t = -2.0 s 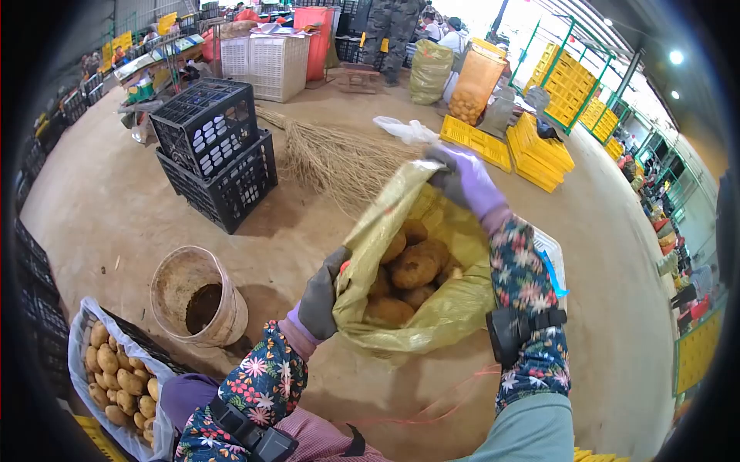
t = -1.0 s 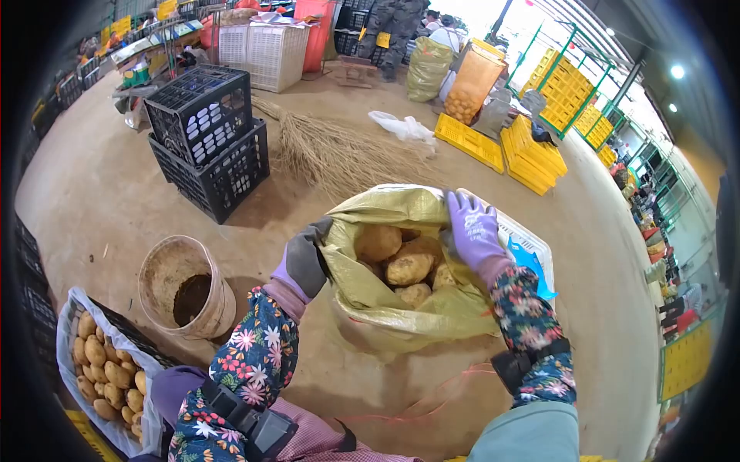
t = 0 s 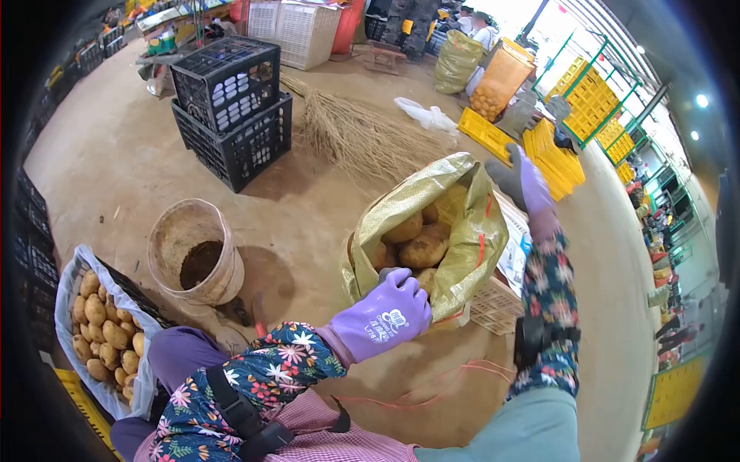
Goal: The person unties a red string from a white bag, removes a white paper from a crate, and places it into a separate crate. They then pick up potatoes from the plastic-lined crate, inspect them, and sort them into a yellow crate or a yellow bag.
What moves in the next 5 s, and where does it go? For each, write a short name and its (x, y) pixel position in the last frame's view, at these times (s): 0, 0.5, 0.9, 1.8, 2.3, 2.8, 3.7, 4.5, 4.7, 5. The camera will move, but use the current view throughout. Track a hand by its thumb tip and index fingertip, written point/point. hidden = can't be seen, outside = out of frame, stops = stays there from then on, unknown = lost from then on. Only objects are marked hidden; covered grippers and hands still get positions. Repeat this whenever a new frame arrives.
yellow-green woven sack: (425, 240) (429, 251) (434, 255) (376, 222) stops
large oblong potato: hidden hidden hidden (88, 343) (108, 317) (64, 341) (86, 353) (83, 351) stops
left hand: (404, 316)/(410, 305) (392, 304)/(392, 296) (389, 321)/(394, 304) (74, 362)/(72, 356) (84, 361)/(87, 355) (93, 343)/(77, 333) (104, 355)/(95, 341) (104, 358)/(91, 341) (108, 357)/(93, 339) (109, 359)/(86, 339)
right hand: (480, 168)/(504, 158) (502, 240)/(499, 238) (524, 236)/(515, 236) (110, 309)/(111, 301) (120, 318)/(124, 294) (79, 332)/(75, 322) (93, 345)/(89, 331) (88, 335)/(90, 330) (92, 340)/(89, 331) (93, 348)/(84, 335)

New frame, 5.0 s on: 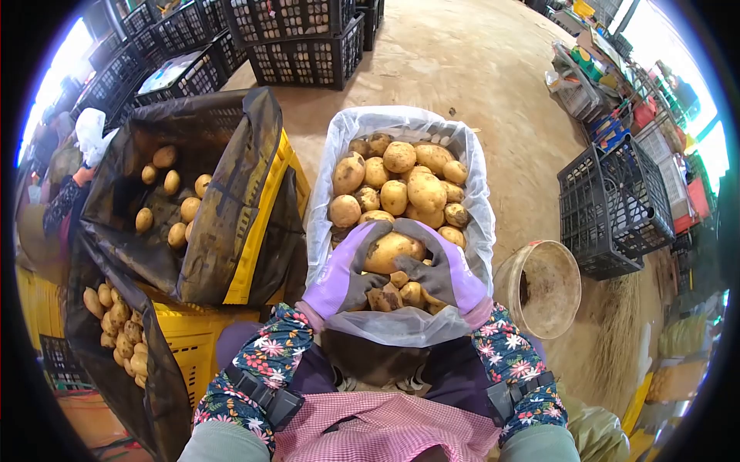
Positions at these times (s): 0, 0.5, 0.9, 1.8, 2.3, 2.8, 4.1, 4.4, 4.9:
large oblong potato: (393, 252) (400, 258) (398, 260) (392, 259) (394, 260) (380, 245) (123, 362) hidden hidden
large plump potato: (425, 192) (425, 192) (425, 192) (425, 192) (425, 192) (425, 192) (425, 192) (425, 192) (441, 191)
left hand: (385, 282)/(384, 225) (384, 285)/(390, 232) (387, 287)/(392, 235) (387, 286)/(389, 234) (381, 287)/(388, 237) (393, 254)/(374, 220) (100, 356)/(108, 347) (72, 307)/(67, 283) (380, 245)/(386, 239)
right hand: (397, 264)/(397, 227) (417, 234)/(409, 229) (415, 237)/(408, 238) (409, 252)/(401, 237) (408, 253)/(399, 241) (410, 241)/(395, 229) (446, 213)/(434, 203) (441, 202)/(443, 197) (454, 174)/(436, 172)

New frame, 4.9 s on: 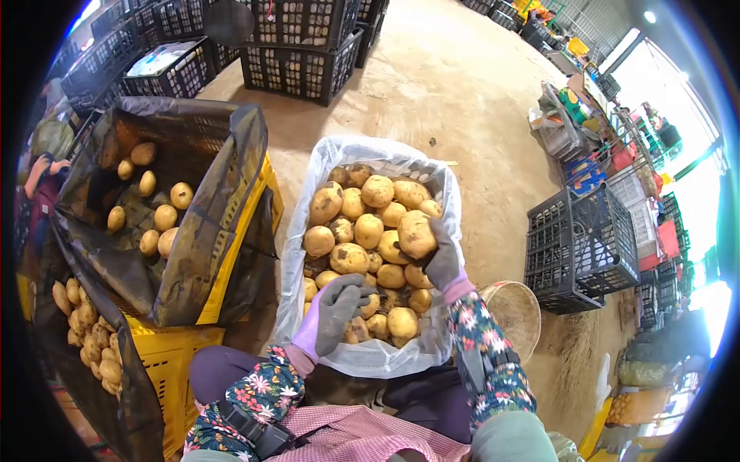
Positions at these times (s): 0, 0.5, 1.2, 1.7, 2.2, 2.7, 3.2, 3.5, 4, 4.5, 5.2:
large plump potato: (416, 233) (375, 305) (402, 290) (388, 298) (393, 300) (380, 290) (379, 297) (383, 300) (385, 296) (353, 289) (98, 360)
left hand: (357, 288)/(361, 279) (351, 302)/(380, 287) (382, 299)/(376, 280) (380, 322)/(373, 271) (373, 284)/(370, 278) (396, 315)/(377, 265) (392, 321)/(380, 282) (399, 326)/(383, 275) (390, 325)/(380, 269) (364, 294)/(347, 266) (80, 353)/(87, 345)
right hand: (432, 219)/(414, 214) (376, 313)/(384, 276) (403, 295)/(409, 264) (403, 286)/(388, 276) (408, 277)/(388, 270) (392, 286)/(394, 260) (379, 289)/(376, 277) (392, 276)/(385, 273) (403, 271)/(385, 269) (382, 275)/(365, 269) (373, 226)/(383, 224)

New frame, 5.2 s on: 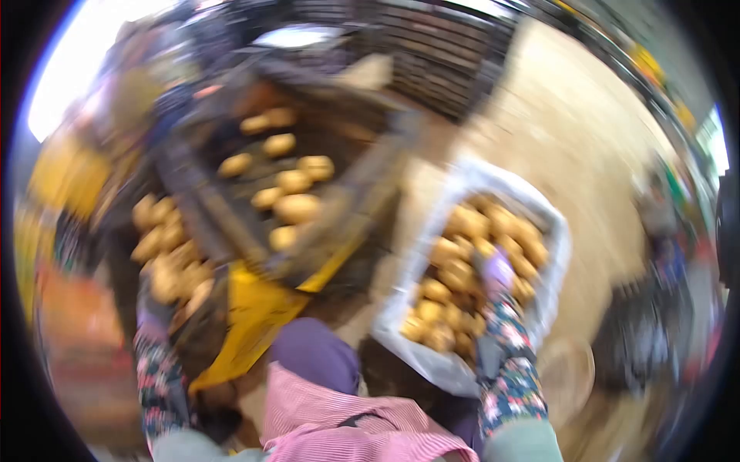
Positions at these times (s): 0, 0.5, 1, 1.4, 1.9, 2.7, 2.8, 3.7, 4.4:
large plump potato: (165, 281) (161, 271) (319, 178) (366, 156) hidden hidden hidden hidden hidden
smooth yellow potato: (483, 249) (514, 273) (515, 290) (496, 289) (471, 299) (455, 305) (448, 308) (290, 200) (290, 200)
round speckled potato: (472, 224) (472, 224) (472, 224) (472, 224) (472, 224) (472, 224) (472, 224) (492, 245) (468, 312)
left hand: (147, 268)/(158, 264) (140, 256)/(160, 250) (299, 158)/(303, 163) (499, 293)/(495, 269) (489, 315)/(493, 285) (478, 317)/(487, 295) (478, 314)/(482, 296) (462, 264)/(471, 266) (461, 297)/(476, 297)
right hand: (486, 253)/(494, 254) (530, 270)/(526, 264) (540, 296)/(526, 277) (511, 318)/(523, 270) (479, 322)/(500, 284) (490, 311)/(491, 291) (492, 305)/(487, 294) (509, 253)/(503, 237) (508, 308)/(504, 292)

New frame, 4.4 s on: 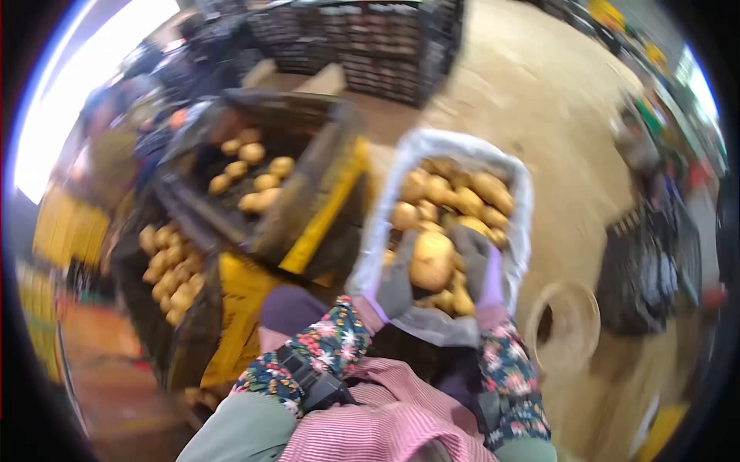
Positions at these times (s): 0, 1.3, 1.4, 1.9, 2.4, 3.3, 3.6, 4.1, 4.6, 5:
pale oval potato: hidden (468, 201) (469, 200) (470, 259) (467, 270) (420, 258) (419, 271) (270, 175) (261, 207) (261, 207)
left hand: (410, 239)/(432, 242) (415, 209)/(426, 217) (415, 211)/(427, 218) (425, 238)/(432, 230) (430, 238)/(427, 237) (442, 268)/(432, 233) (426, 265)/(427, 246) (264, 162)/(277, 161) (372, 196)/(379, 188) (396, 214)/(405, 214)
right hand: (460, 243)/(456, 231) (460, 209)/(466, 188) (460, 205)/(467, 183) (458, 272)/(487, 234) (473, 276)/(476, 245) (443, 248)/(453, 224) (434, 247)/(428, 241) (482, 236)/(469, 237) (434, 198)/(453, 186) (432, 191)/(453, 185)

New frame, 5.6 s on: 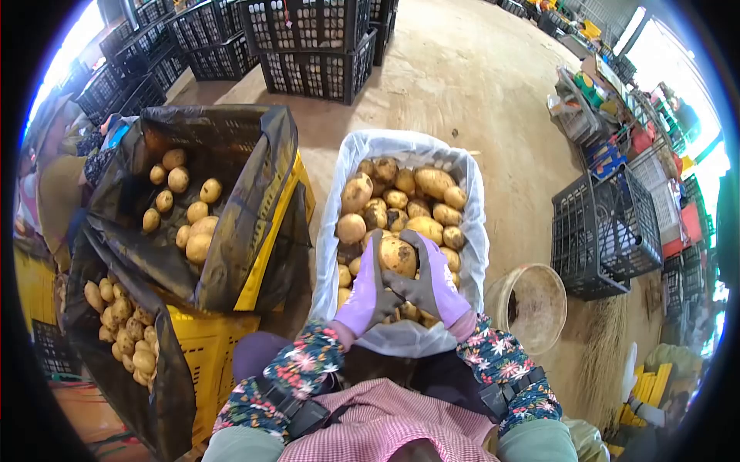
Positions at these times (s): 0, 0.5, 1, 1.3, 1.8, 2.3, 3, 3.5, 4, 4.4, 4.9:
dirt-streaked potato: (397, 256) (396, 281) (393, 282) (384, 279) (390, 283) (381, 286) (317, 246) (270, 214) (232, 186) stops
round dirt-spotted potato: (453, 260) (453, 260) (453, 260) (453, 260) (453, 260) (453, 260) (453, 260) (440, 257) (422, 259) (415, 266) (408, 268)
left hand: (410, 295)/(380, 239) (392, 292)/(393, 253) (410, 290)/(402, 262) (416, 306)/(378, 254) (417, 299)/(386, 250) (362, 253)/(400, 257) (293, 230)/(331, 226) (218, 196)/(229, 178) (379, 276)/(372, 253) (432, 290)/(410, 237) (425, 274)/(401, 245)
right hand: (388, 275)/(408, 235) (424, 254)/(410, 249) (408, 269)/(410, 252) (391, 283)/(399, 255) (410, 264)/(404, 254) (408, 264)/(391, 262) (412, 262)/(405, 252) (433, 250)/(435, 246) (451, 254)/(426, 246) (425, 270)/(414, 255) (428, 262)/(412, 252)

